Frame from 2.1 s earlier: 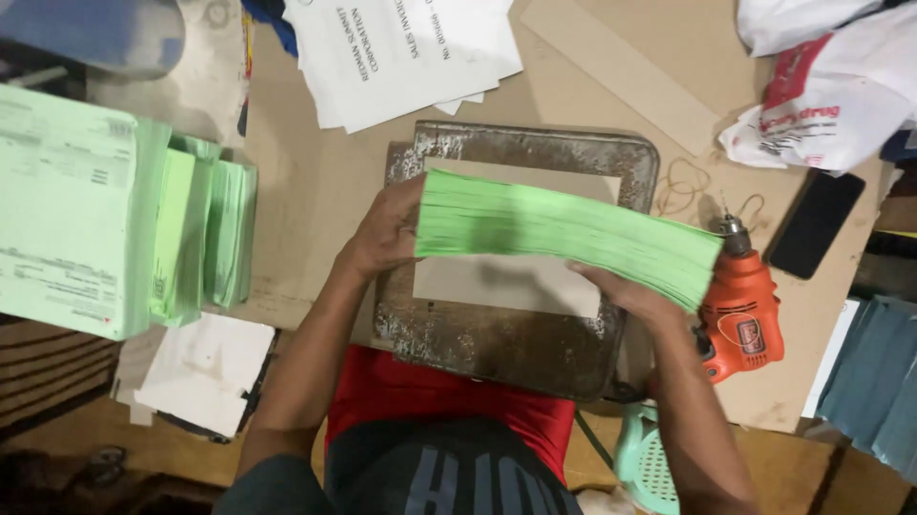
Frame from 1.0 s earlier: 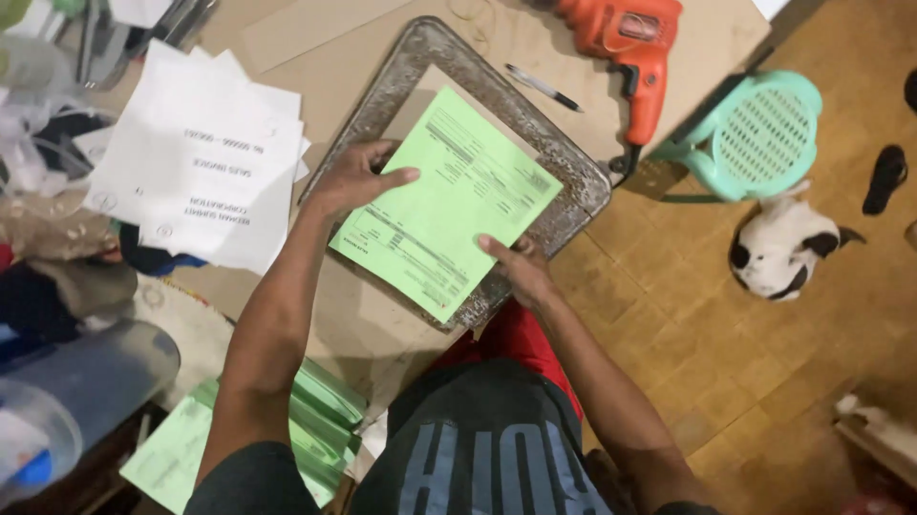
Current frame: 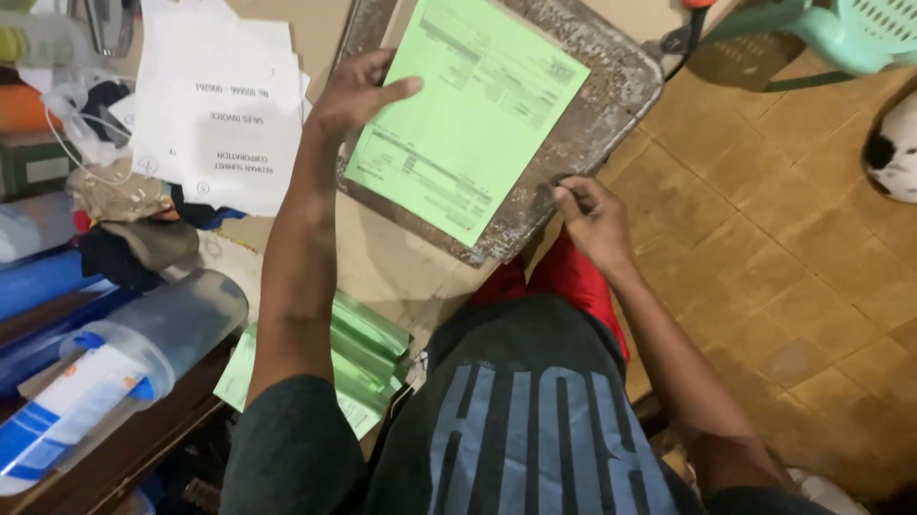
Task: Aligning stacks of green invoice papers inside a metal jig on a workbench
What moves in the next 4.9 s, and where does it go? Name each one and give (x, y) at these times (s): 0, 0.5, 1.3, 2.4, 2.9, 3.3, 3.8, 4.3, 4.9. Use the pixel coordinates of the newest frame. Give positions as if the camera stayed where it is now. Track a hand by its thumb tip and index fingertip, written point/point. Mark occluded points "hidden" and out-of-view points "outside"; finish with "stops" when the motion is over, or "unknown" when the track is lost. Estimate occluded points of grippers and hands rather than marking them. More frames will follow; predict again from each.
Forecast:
thick stack of green invoice papers: (467, 114) (466, 120) (451, 105) (435, 112) (428, 107) (406, 102) (397, 93) (417, 104) (407, 103)
left hand: (419, 84)/(419, 57) (417, 84)/(420, 57) (419, 76)/(406, 45) (373, 166)/(365, 149) (369, 169)/(345, 140) (347, 160)/(321, 142) (357, 168)/(354, 176) (398, 181)/(381, 193) (388, 173)/(361, 179)
right hand: (555, 191)/(554, 187) (518, 197)/(520, 187) (485, 116)/(509, 58) (461, 121)/(496, 59) outside outside outside outside (515, 20)/(520, 14)

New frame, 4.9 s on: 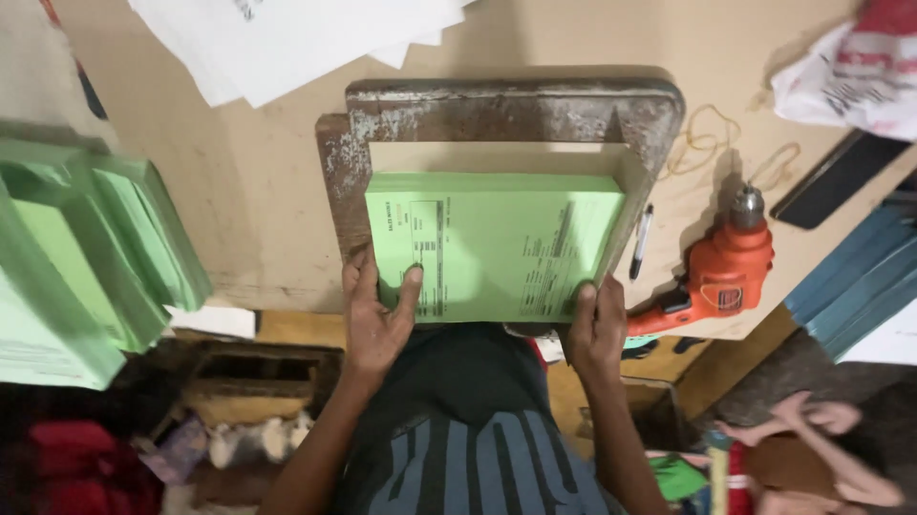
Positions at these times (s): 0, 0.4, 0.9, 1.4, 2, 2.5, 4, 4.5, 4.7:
thick stack of green invoice papers: (493, 250) (492, 254) (513, 274) (491, 272) (474, 276) (472, 275) (476, 269) stops
long brown cardboard strip: (619, 240) (625, 279) (633, 285) (678, 217) (449, 198) (450, 211) (457, 223) (435, 231) (439, 236)
left hand: (416, 274)/(380, 231) (431, 288)/(401, 264) (444, 293)/(403, 270) (367, 338)/(344, 313) (443, 333)/(482, 312) (438, 333)/(479, 308) (450, 345)/(473, 322) (440, 342)/(470, 320) (438, 349)/(462, 323)
right hand: (594, 288)/(594, 268) (632, 278)/(618, 258) (631, 302)/(615, 254) (674, 245)/(689, 230) (506, 226)/(473, 199) (484, 244)/(467, 208) (486, 259)/(463, 217) (475, 267)/(449, 223) (471, 268)/(450, 223)

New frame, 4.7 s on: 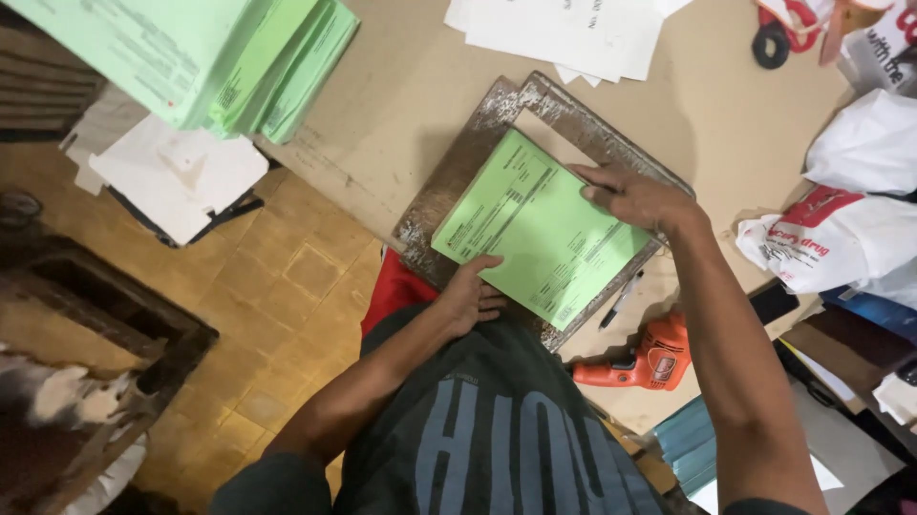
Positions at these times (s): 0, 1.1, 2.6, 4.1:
thick stack of green invoice papers: (542, 229) (549, 228) (553, 230) (560, 214)
long brown cardboard strip: (570, 163) (695, 317) (629, 275) (618, 262)
left hand: (504, 251)/(485, 277) (420, 247)/(419, 253) (508, 188)/(498, 164) (497, 194)/(478, 150)
right hand: (582, 192)/(567, 169) (719, 329)/(738, 312) (611, 278)/(607, 282) (611, 258)/(602, 281)

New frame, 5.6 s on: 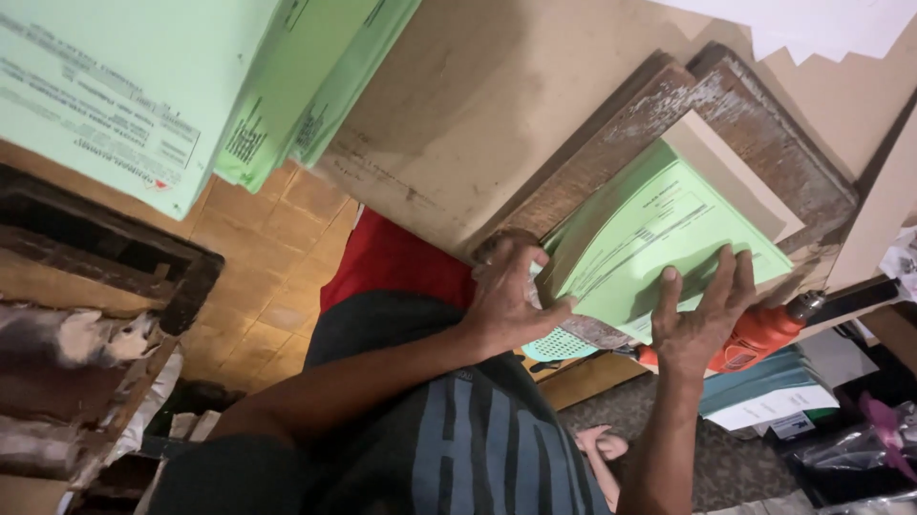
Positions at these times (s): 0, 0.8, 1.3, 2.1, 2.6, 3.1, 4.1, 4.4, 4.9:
thick stack of green invoice papers: (662, 243) (675, 247) (662, 267) (684, 300) outside (678, 376) (760, 281) (778, 298) (789, 319)
left hand: (569, 304)/(543, 266) (580, 278)/(545, 232) (574, 306)/(570, 273) (601, 320)/(587, 274) (668, 324)/(773, 280) (627, 355)/(634, 300) (714, 295)/(789, 210) (707, 306)/(761, 248) (731, 324)/(781, 285)
right hand: (673, 269)/(725, 247) (678, 264)/(739, 247) (671, 286)/(721, 272) (675, 272)/(658, 250) outside (719, 424)/(718, 388) (700, 283)/(737, 251) (715, 307)/(772, 264) (723, 348)/(826, 308)

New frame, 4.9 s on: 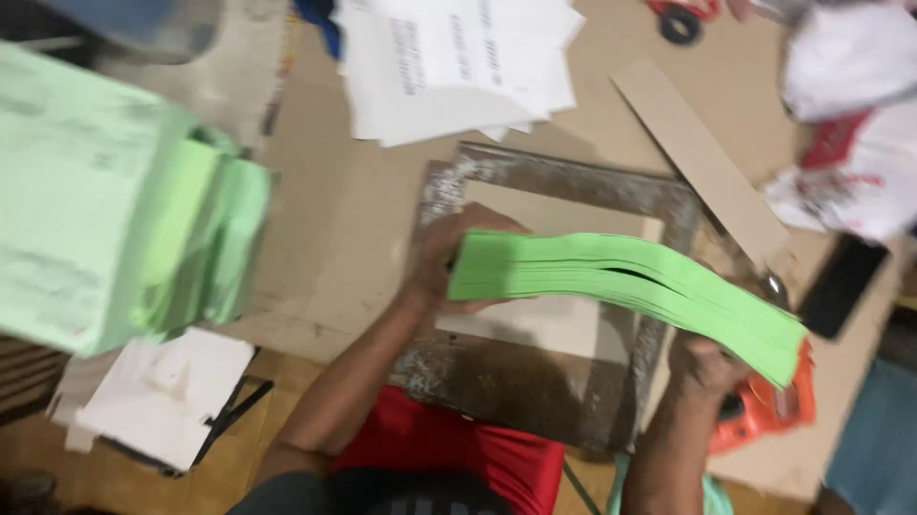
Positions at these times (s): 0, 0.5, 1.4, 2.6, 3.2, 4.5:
thick stack of green invoice papers: (628, 279) (604, 285) (671, 367) (579, 343) (583, 339) (675, 282)
right hand: (649, 361)/(719, 274) (590, 330)/(643, 218) (760, 437)/(686, 388) (688, 413)/(644, 380) (652, 391)/(612, 351) (643, 312)/(718, 286)

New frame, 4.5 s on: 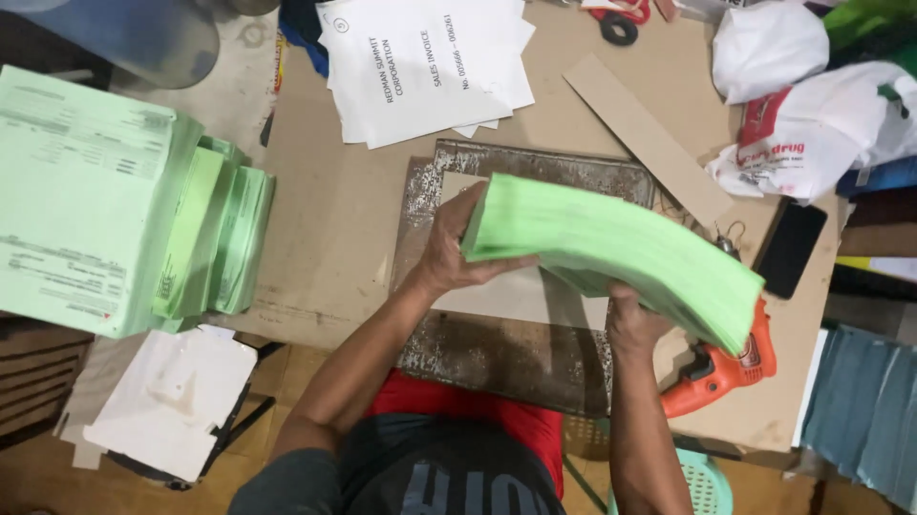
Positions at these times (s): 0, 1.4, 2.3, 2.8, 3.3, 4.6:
thick stack of green invoice papers: (616, 250) (571, 252) (532, 266) (575, 234) (586, 228) (553, 211)
left hand: (532, 256)/(515, 202) (532, 272)/(607, 149) (485, 239)/(458, 227) (506, 236)/(477, 199) (457, 239)/(467, 194) (465, 241)/(465, 200)
right hand: (602, 285)/(663, 258) (557, 261)/(590, 229) (612, 273)/(613, 277) (609, 283)/(630, 268) (636, 277)/(686, 261) (565, 250)/(602, 204)

